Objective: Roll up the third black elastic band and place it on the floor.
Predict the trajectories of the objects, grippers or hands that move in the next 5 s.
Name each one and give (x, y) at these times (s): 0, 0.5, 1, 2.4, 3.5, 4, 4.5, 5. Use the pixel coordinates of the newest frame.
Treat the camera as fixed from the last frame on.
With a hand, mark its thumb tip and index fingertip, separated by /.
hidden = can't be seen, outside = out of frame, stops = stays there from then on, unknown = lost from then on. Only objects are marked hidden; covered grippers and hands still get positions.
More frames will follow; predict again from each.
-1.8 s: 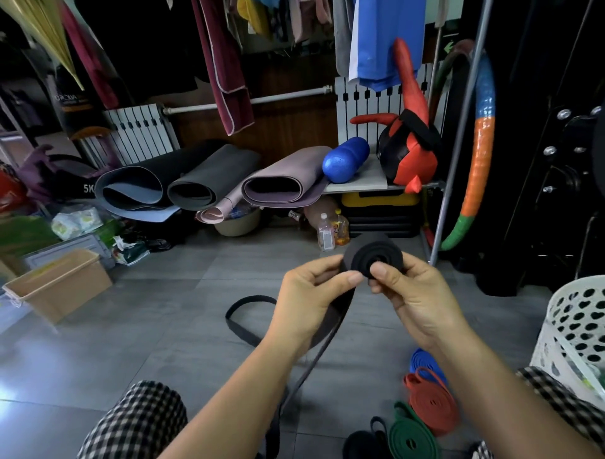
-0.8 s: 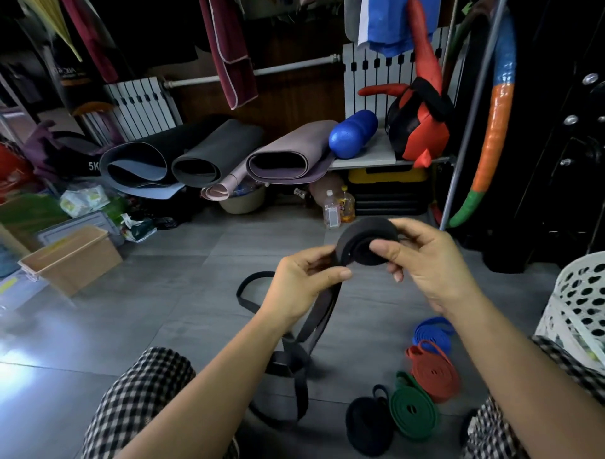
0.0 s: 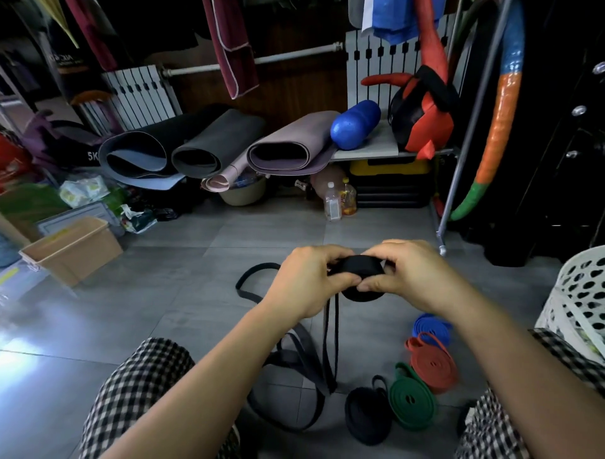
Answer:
black elastic band: (360, 277) (359, 249) (346, 268) (365, 281) (349, 277) (352, 286) (356, 295) (359, 304)
wide black elastic band: (293, 345) (293, 345) (293, 345) (293, 345) (293, 345) (289, 293) (287, 257) (285, 232)
left hand: (357, 273)/(359, 248) (349, 266)/(352, 249) (341, 267)/(348, 255) (343, 301)/(347, 274) (333, 305)/(335, 289) unknown
right hand: (354, 287)/(352, 264) (364, 247)/(357, 237) (343, 285)/(340, 231) (357, 287)/(353, 271) (340, 272)/(333, 266) unknown

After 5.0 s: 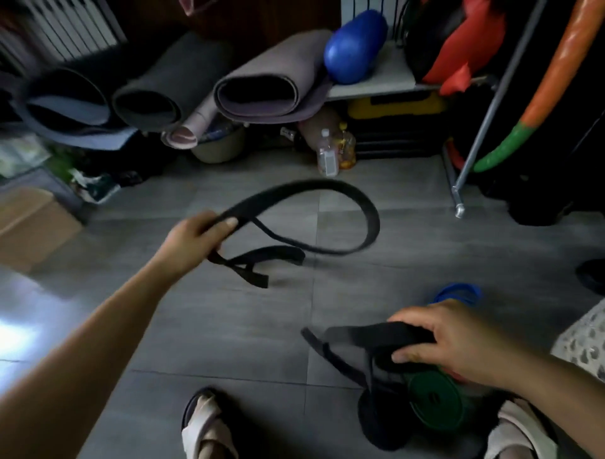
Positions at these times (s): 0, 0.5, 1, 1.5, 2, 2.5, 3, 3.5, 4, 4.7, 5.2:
black elastic band: (401, 344) (407, 330) (383, 297) (360, 238) (346, 236) (363, 244) (358, 224) (352, 262) (353, 252) (360, 242) (361, 248)
wide black elastic band: (274, 222) (211, 316) stops
left hand: (237, 218)/(229, 235) (295, 309)/(300, 276) (361, 296)/(364, 280) (344, 270)/(355, 262) (333, 254)/(336, 241) (335, 248)/(345, 225) (336, 240)/(349, 232) (338, 261)/(345, 242) (333, 249)/(338, 240) (346, 250)/(350, 247) (330, 249)/(345, 243)
right hand: (382, 361)/(376, 337) (391, 327)/(385, 310) (370, 295)/(361, 276) (366, 223)/(353, 221) (351, 230)/(349, 213) (358, 218)/(349, 219) (385, 183)/(353, 193) (339, 250)/(333, 225) (337, 231)/(340, 228) (383, 217)/(357, 226) (384, 229)/(359, 242)

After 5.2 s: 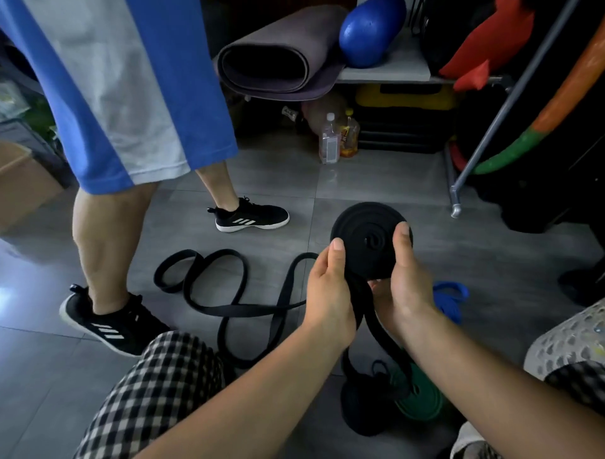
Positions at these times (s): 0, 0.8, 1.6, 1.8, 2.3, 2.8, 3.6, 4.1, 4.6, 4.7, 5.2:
black elastic band: (371, 240) (386, 253) (375, 239) (376, 241) (407, 243) (402, 230) (383, 306) (383, 310) (384, 311) (382, 315) (365, 380)
left hand: (339, 239)/(354, 234) (353, 236)/(372, 245) (352, 237)/(367, 240) (354, 232)/(364, 236) (369, 244)/(381, 254) (376, 235)/(389, 241) (364, 297)/(371, 300) (365, 307)/(369, 313) (366, 310)/(368, 312) (367, 311)/(366, 311) (358, 363)/(355, 352)
right hand: (398, 223)/(369, 234) (375, 219)/(373, 224) (388, 208)/(382, 225) (370, 215)/(380, 215) (394, 209)/(398, 218) (416, 202)/(415, 215) (380, 289)/(382, 298) (384, 297)/(386, 301) (389, 299)/(390, 300) (390, 304)/(390, 306) (378, 381)/(387, 378)

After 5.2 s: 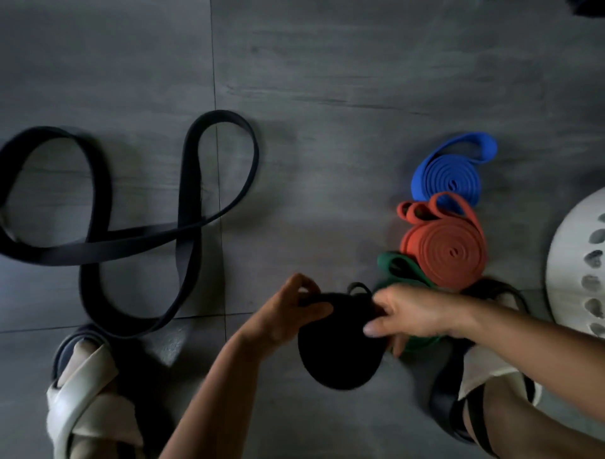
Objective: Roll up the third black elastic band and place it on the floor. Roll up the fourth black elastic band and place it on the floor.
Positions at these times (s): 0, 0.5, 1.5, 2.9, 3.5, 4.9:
black elastic band: (342, 339) (341, 346) (349, 339) (346, 351) stops
wide black elastic band: (109, 244) (109, 244) (109, 244) (98, 230) hidden hidden
left hand: (329, 308)/(322, 295) (362, 326)/(356, 303) (358, 326)/(347, 282) (227, 212)/(216, 227) unknown
right hand: (361, 330)/(376, 326) (357, 352)/(366, 355) (361, 348)/(379, 333) (353, 266)/(356, 244) unknown

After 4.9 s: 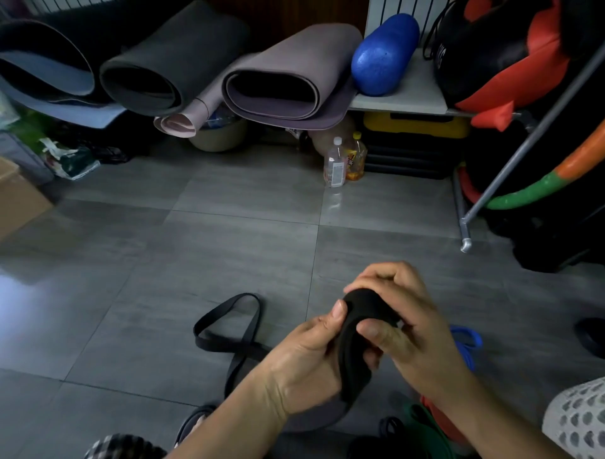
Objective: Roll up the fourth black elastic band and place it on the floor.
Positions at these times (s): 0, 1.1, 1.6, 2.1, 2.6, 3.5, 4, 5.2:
wide black elastic band: (361, 326) (349, 317) (344, 338) (373, 312) (363, 288) (376, 289) (366, 291) (364, 272)
left hand: (356, 297)/(396, 308) (346, 309)/(366, 317) (370, 323)/(347, 331) (377, 338)/(361, 288) (380, 299)/(374, 274) (371, 302)/(363, 263) (364, 303)/(359, 266) (357, 284)/(347, 248)
right hand: (358, 315)/(341, 288) (351, 342)/(340, 292) (336, 364)/(323, 293) (371, 337)/(360, 297) (377, 296)/(353, 282) (380, 310)/(371, 274) (378, 313)/(380, 242) (363, 293)/(351, 263)

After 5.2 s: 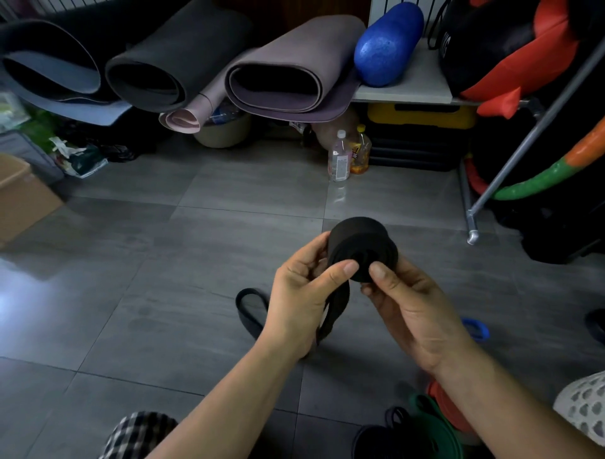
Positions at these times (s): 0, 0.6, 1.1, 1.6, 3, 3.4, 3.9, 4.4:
wide black elastic band: (362, 249) (369, 270) (378, 250) (386, 287) (401, 260) (392, 238) (376, 287) (378, 255)
left hand: (358, 267)/(348, 232) (360, 296)/(362, 254) (371, 274)/(366, 239) (381, 301)/(372, 250) (385, 287)/(379, 240) (376, 271)/(371, 236) (376, 300)/(370, 259) (361, 285)/(352, 245)
right hand: (363, 274)/(352, 247) (375, 288)/(371, 251) (398, 273)/(370, 248) (381, 302)/(378, 265) (419, 278)/(409, 244) (415, 252)/(394, 222) (369, 310)/(368, 268) (385, 271)/(382, 237)

